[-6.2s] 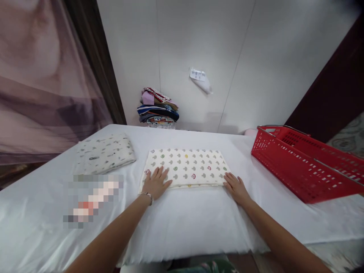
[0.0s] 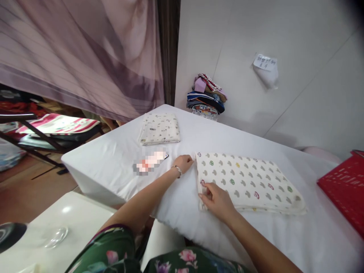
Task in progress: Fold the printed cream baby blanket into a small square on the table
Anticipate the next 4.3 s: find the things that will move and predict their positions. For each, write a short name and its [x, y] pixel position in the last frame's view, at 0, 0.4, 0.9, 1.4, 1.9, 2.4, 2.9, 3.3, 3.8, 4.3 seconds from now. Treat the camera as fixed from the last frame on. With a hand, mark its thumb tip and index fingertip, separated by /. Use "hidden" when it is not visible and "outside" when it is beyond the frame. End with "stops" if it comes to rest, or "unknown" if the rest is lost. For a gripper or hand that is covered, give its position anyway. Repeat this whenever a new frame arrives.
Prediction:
cream mushroom-print baby blanket: [247, 181] [249, 184] [250, 185] [252, 185] [251, 186] [251, 186] [251, 186] [254, 188] [251, 186] [250, 184]
left hand: [193, 162]/[191, 163] [198, 185]/[196, 188] [206, 202]/[203, 210] [205, 204]/[201, 212] [202, 199]/[197, 201] [205, 203]/[201, 205] [206, 205]/[204, 196] [204, 189]/[204, 177] [197, 159]/[195, 157] [195, 157]/[196, 157]
right hand: [203, 194]/[203, 187] [210, 208]/[207, 204] [215, 205]/[211, 204] [210, 214]/[205, 205] [220, 198]/[217, 197] [218, 204]/[214, 200] [212, 216]/[208, 201] [229, 194]/[226, 189] [230, 191]/[228, 186] [221, 204]/[215, 196]

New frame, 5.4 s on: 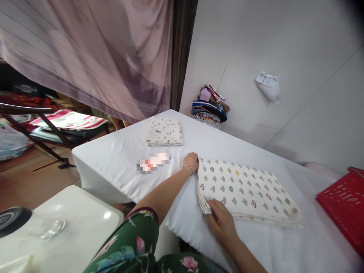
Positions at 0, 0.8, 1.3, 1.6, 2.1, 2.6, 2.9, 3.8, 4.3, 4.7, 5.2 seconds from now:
cream mushroom-print baby blanket: [246, 189] [239, 189] [238, 188] [235, 189] [235, 189] [235, 189] [235, 189] [236, 188] [233, 188] [220, 173] [222, 175]
left hand: [197, 160]/[198, 159] [202, 157]/[204, 154] [213, 175]/[210, 164] stops
right hand: [212, 214]/[206, 204] [202, 214]/[198, 207] [231, 191]/[229, 179] [268, 195]/[273, 193] [243, 177]/[246, 168] [238, 168]/[241, 162] [249, 168]/[253, 164] [284, 202]/[288, 204] [291, 200]/[290, 203] [274, 211]/[272, 211] [275, 215]/[269, 214]

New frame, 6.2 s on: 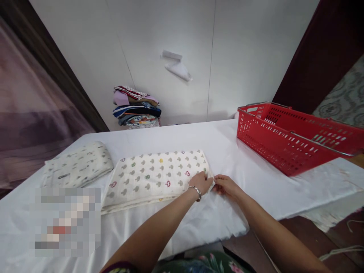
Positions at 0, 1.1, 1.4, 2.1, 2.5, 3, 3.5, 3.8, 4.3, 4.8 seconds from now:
cream mushroom-print baby blanket: [158, 177] [171, 176] [174, 177] [172, 178] [169, 176] stops
left hand: [211, 178]/[207, 181] [194, 195]/[193, 188] [126, 194]/[125, 189] [113, 207]/[108, 204] [140, 206]/[144, 201] [139, 206]/[141, 207] [139, 206]/[139, 205] [138, 204]/[138, 204] [137, 198]/[138, 201] [136, 210]/[136, 204]
right hand: [213, 181]/[213, 181] [212, 183]/[214, 187] [210, 180]/[213, 185] [212, 178]/[219, 176] [177, 196]/[175, 197] [173, 198]/[173, 200] [174, 198]/[172, 197] [175, 199]/[172, 197] [174, 199]/[171, 194] [180, 194]/[171, 192]

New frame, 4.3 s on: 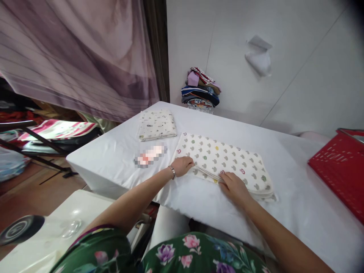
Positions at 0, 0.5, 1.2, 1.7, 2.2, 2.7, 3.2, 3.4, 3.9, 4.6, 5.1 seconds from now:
left hand: [193, 164]/[192, 167] [191, 172]/[191, 168] [179, 169]/[184, 169] [174, 168]/[181, 166] [174, 165]/[183, 164] [173, 179]/[180, 174] [191, 152]/[186, 144] [190, 153]/[186, 145] [190, 153]/[188, 145] [202, 152]/[201, 143] unknown
right hand: [222, 182]/[220, 177] [229, 182]/[220, 175] [231, 188]/[223, 182] [252, 196]/[245, 186] [257, 172]/[259, 174] [260, 173]/[260, 177] [254, 153]/[252, 159] [253, 153]/[253, 158] [255, 150]/[256, 156] [236, 152]/[237, 145] [240, 165]/[243, 156]

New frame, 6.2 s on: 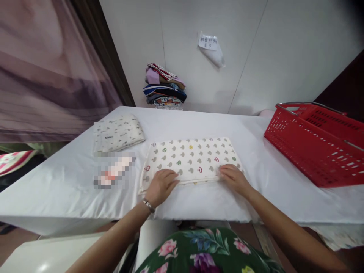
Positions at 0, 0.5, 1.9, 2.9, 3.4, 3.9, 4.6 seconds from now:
cream mushroom-print baby blanket: [191, 161] [192, 161] [192, 161] [193, 161] [197, 164] [195, 164] [193, 168]
left hand: [177, 180]/[178, 176] [192, 180]/[191, 180] [191, 179]/[189, 181] [192, 184]/[190, 183] [168, 185]/[170, 185] [143, 196]/[145, 188] [140, 193]/[142, 195]
right hand: [223, 174]/[218, 170] [211, 177]/[208, 177] [211, 179]/[207, 178] [212, 180]/[207, 179] [215, 183]/[208, 180] [203, 189]/[198, 184] [145, 192]/[145, 194]

